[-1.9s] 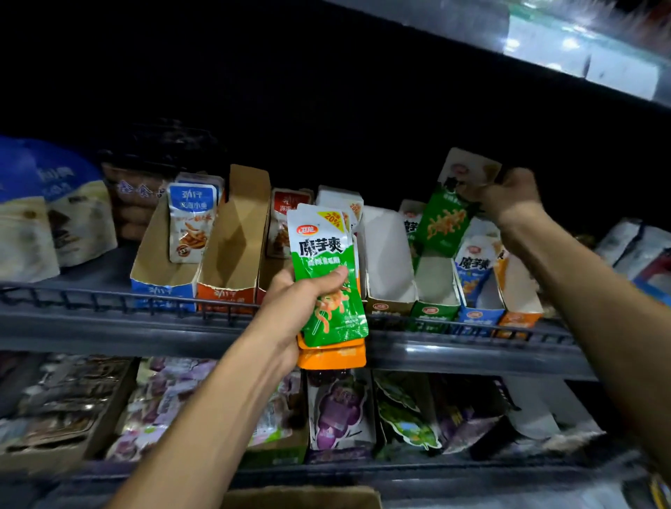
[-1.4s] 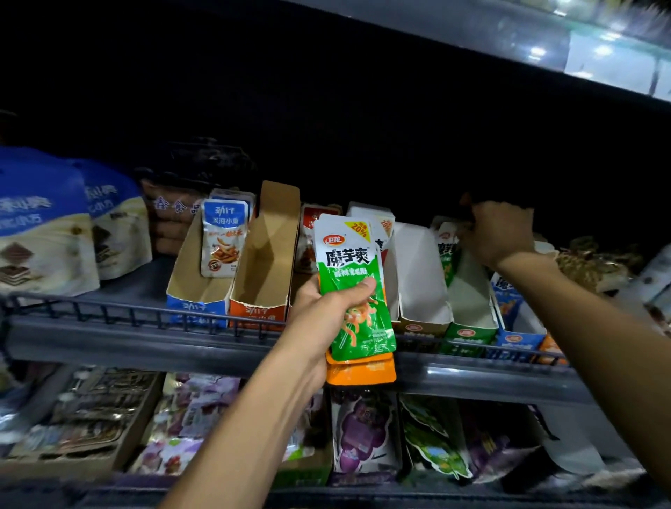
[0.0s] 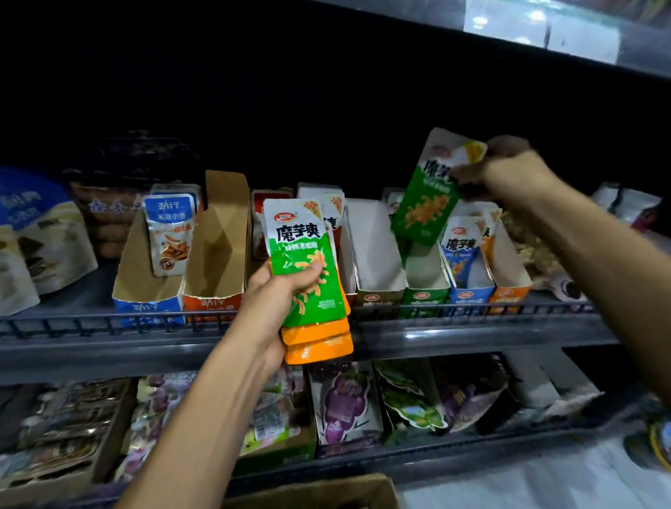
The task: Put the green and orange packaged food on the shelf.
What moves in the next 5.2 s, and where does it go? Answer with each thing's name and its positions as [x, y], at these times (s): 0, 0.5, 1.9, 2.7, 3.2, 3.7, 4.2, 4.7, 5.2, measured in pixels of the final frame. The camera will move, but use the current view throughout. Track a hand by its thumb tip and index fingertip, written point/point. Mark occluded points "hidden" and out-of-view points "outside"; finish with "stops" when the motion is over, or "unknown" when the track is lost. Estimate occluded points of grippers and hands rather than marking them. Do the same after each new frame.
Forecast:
green snack packet: [435, 189] [426, 191] hidden [397, 217] hidden hidden hidden hidden hidden
green snack packet: [304, 262] [295, 264] [393, 255] [427, 198] [401, 227] [417, 230] stops
orange snack packet: [317, 327] [304, 325] [342, 283] [318, 270] [325, 272] [356, 302] [401, 305] [581, 246] [507, 245]
orange snack packet: hidden hidden hidden hidden hidden [321, 270] [343, 282] [365, 294] [375, 296]
orange snack packet: hidden hidden hidden hidden hidden hidden [353, 361] [375, 351] [377, 362]
left hand: [327, 265]/[316, 253] [320, 262]/[310, 251] [359, 278]/[351, 262] [338, 267]/[326, 252] [350, 272]/[333, 255] [368, 296]/[353, 267] [363, 281]/[354, 264] [362, 274]/[363, 268] [370, 281]/[371, 277]
right hand: [451, 171]/[451, 155] [444, 172]/[447, 150] [414, 221]/[428, 198] [437, 175]/[435, 155] [414, 206]/[419, 181] [338, 273]/[357, 246] [376, 279]/[374, 265] [561, 222]/[567, 210] [507, 232]/[510, 228]

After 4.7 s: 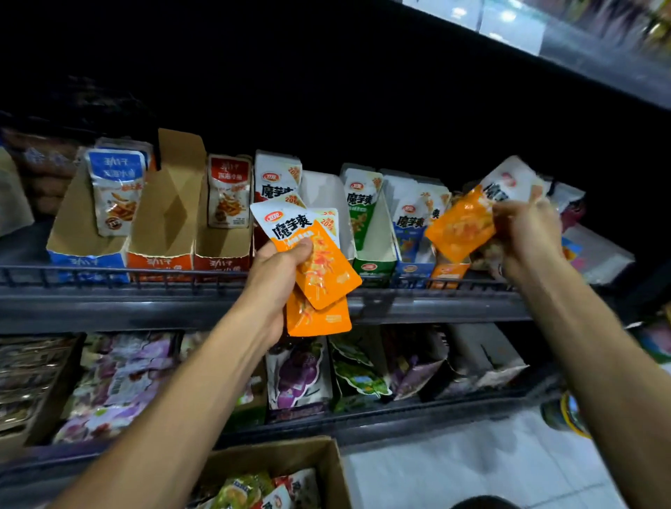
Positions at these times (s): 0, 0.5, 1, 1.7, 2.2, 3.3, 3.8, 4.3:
orange snack packet: [484, 210] [444, 219] [439, 209] [439, 209] [439, 209] hidden hidden hidden
orange snack packet: [308, 255] [319, 258] [316, 257] [331, 260] [353, 251] [463, 210] [443, 218] [441, 217]
orange snack packet: [319, 313] [321, 322] [320, 321] [323, 329] [332, 292] [333, 274] [323, 271] [350, 269]
orange snack packet: hidden hidden hidden hidden [305, 265] [305, 247] [293, 250] [311, 257]
left hand: [310, 240]/[313, 234] [319, 248]/[321, 244] [317, 245]/[321, 242] [336, 250]/[333, 238] [350, 272]/[340, 234] [333, 257]/[327, 236] [324, 253]/[317, 230] [346, 258]/[337, 243]
right hand: [494, 203]/[501, 193] [455, 215]/[458, 212] [435, 247]/[434, 251] [406, 233]/[403, 227] [361, 242]/[370, 222] [470, 227]/[470, 216] [447, 241]/[452, 247] [361, 264]/[361, 258]

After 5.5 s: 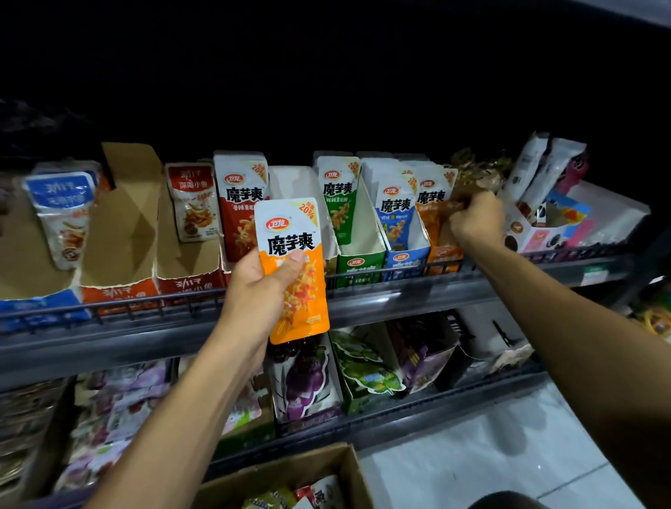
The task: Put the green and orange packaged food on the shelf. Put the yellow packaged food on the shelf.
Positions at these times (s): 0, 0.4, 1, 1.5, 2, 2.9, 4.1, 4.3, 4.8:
orange snack packet: [435, 205] [427, 192] [427, 192] hidden hidden hidden hidden hidden hidden
orange snack packet: [294, 270] [330, 262] [463, 184] [437, 207] [431, 203] stops
left hand: [299, 249]/[303, 240] [328, 264]/[335, 236] [305, 298]/[293, 237] [302, 297]/[294, 241] [301, 301]/[293, 241] outside outside outside outside
right hand: [455, 214]/[454, 212] [373, 238]/[372, 227] [480, 178]/[474, 172] [456, 215]/[467, 215] [433, 233]/[428, 240] outside outside outside outside

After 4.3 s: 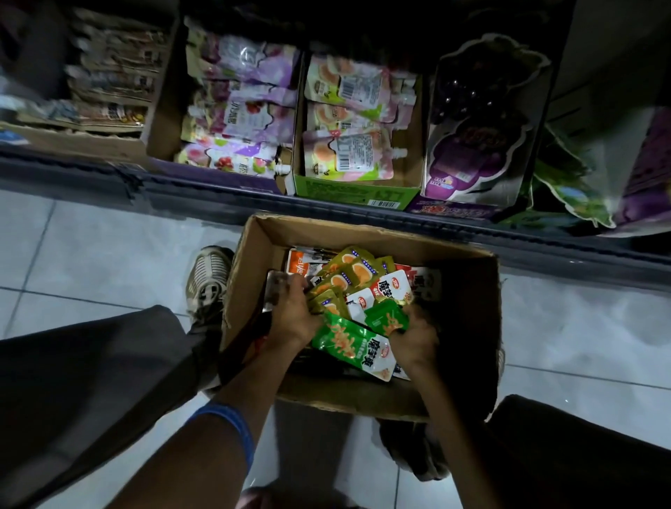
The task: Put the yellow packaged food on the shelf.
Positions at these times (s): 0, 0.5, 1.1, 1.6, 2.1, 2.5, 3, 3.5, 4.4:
yellow snack packet: hidden hidden [361, 290] [388, 326] [436, 314] [423, 344] [436, 344] hidden hidden
green snack packet: hidden hidden hidden hidden [378, 353] [352, 294] [391, 248] hidden hidden
left hand: [325, 316]/[313, 288] [341, 320]/[334, 293] [340, 285]/[334, 270] [366, 342]/[366, 315] [368, 355]/[379, 335] [353, 313]/[362, 295] [419, 287]/[405, 260] [664, 102]/outside unknown
right hand: [393, 329]/[400, 312] [378, 346]/[367, 334] [385, 312]/[367, 316] [384, 313]/[393, 289] [424, 307]/[424, 290] [403, 321]/[402, 304] [410, 301]/[458, 237] outside unknown

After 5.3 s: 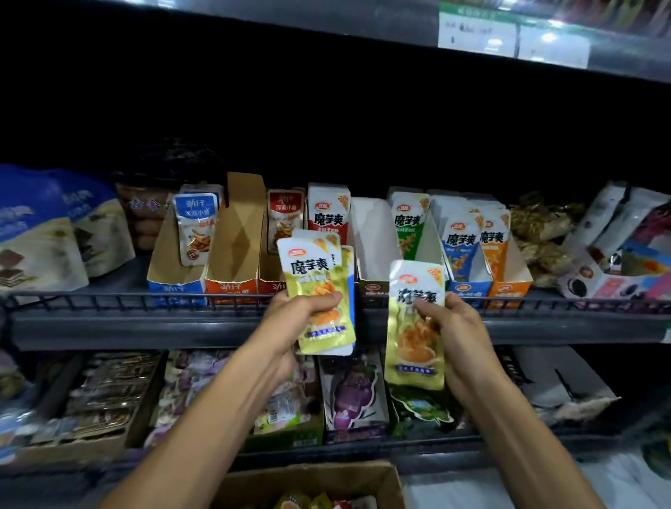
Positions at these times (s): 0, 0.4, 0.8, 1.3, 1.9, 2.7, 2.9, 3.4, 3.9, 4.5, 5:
yellow snack packet: [415, 325] [413, 172] [364, 182] [357, 212] [335, 218] [335, 218] hidden hidden hidden hidden hidden
yellow snack packet: [317, 294] [282, 272] [271, 251] [276, 247] [298, 263] [367, 178] [355, 206] [331, 204] [331, 204] [331, 204] hidden
yellow snack packet: hidden [302, 232] [300, 214] [307, 214] [296, 227] [281, 245] [284, 240] [309, 243] [365, 239] [373, 181] [371, 202]
yellow snack packet: hidden [310, 320] [299, 301] [306, 299] [302, 327] [280, 290] [279, 284] [295, 291] [307, 255] [288, 243] [285, 243]
green snack packet: hidden hidden hidden hidden hidden [249, 239] [250, 235] [274, 237] [281, 243] [264, 236] [265, 237]
blue snack packet: [350, 294] [331, 272] [332, 256] [335, 256] [325, 249] [311, 240] [314, 238] hidden hidden [322, 235] [324, 237]
left hand: [344, 302]/[335, 289] [324, 278]/[319, 268] [326, 267]/[318, 258] [330, 269]/[322, 259] [341, 286]/[335, 269] [302, 252]/[297, 248] [305, 248]/[301, 245] [330, 257]/[323, 250] [325, 254]/[323, 251] [308, 244]/[304, 242] [310, 244]/[307, 244]
right hand: [410, 306]/[413, 292] [429, 155]/[444, 133] [373, 168]/[378, 143] [374, 188]/[378, 173] [318, 256]/[343, 239] [384, 181]/[389, 179] [372, 197]/[379, 187] [352, 198]/[360, 210] [367, 235]/[383, 208] [380, 178]/[381, 170] [383, 191]/[387, 175]

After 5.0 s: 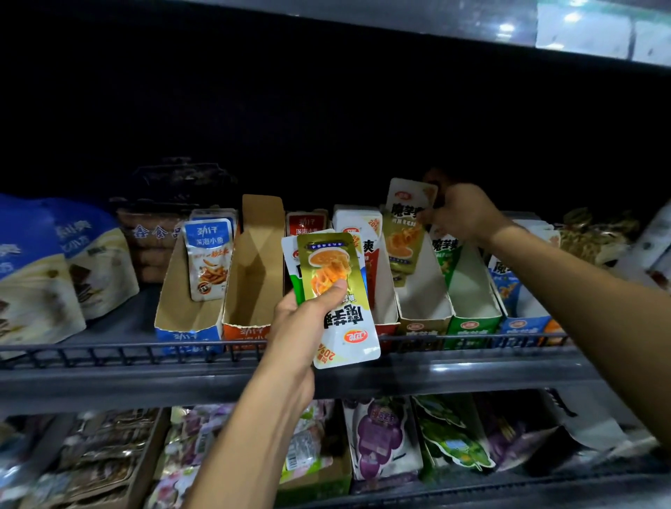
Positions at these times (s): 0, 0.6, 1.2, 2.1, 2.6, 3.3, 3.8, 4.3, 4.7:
yellow snack packet: [338, 299] [361, 296] [457, 217] [396, 249] [427, 247] stops
green snack packet: [294, 275] [311, 270] [334, 303] [341, 289] [400, 311] [462, 225] [444, 250] [451, 253] [460, 257]
blue snack packet: [363, 273] [362, 281] [362, 290] [368, 280] [356, 296] [363, 305] [362, 299] [401, 295] [552, 216]
left hand: [348, 283]/[342, 280] [370, 283]/[354, 277] [340, 293]/[344, 285] [348, 279]/[345, 272] [388, 308]/[380, 293] [366, 301]/[368, 285] [362, 303]/[366, 278] [396, 314]/[402, 289] [420, 350]/[415, 294]
right hand: [418, 212]/[421, 193] [371, 255]/[379, 264] [477, 207]/[472, 186] [401, 215]/[406, 204] [408, 287]/[410, 264] [477, 196]/[479, 189] [464, 219]/[471, 202] [413, 259]/[413, 245] [583, 192]/[583, 179]

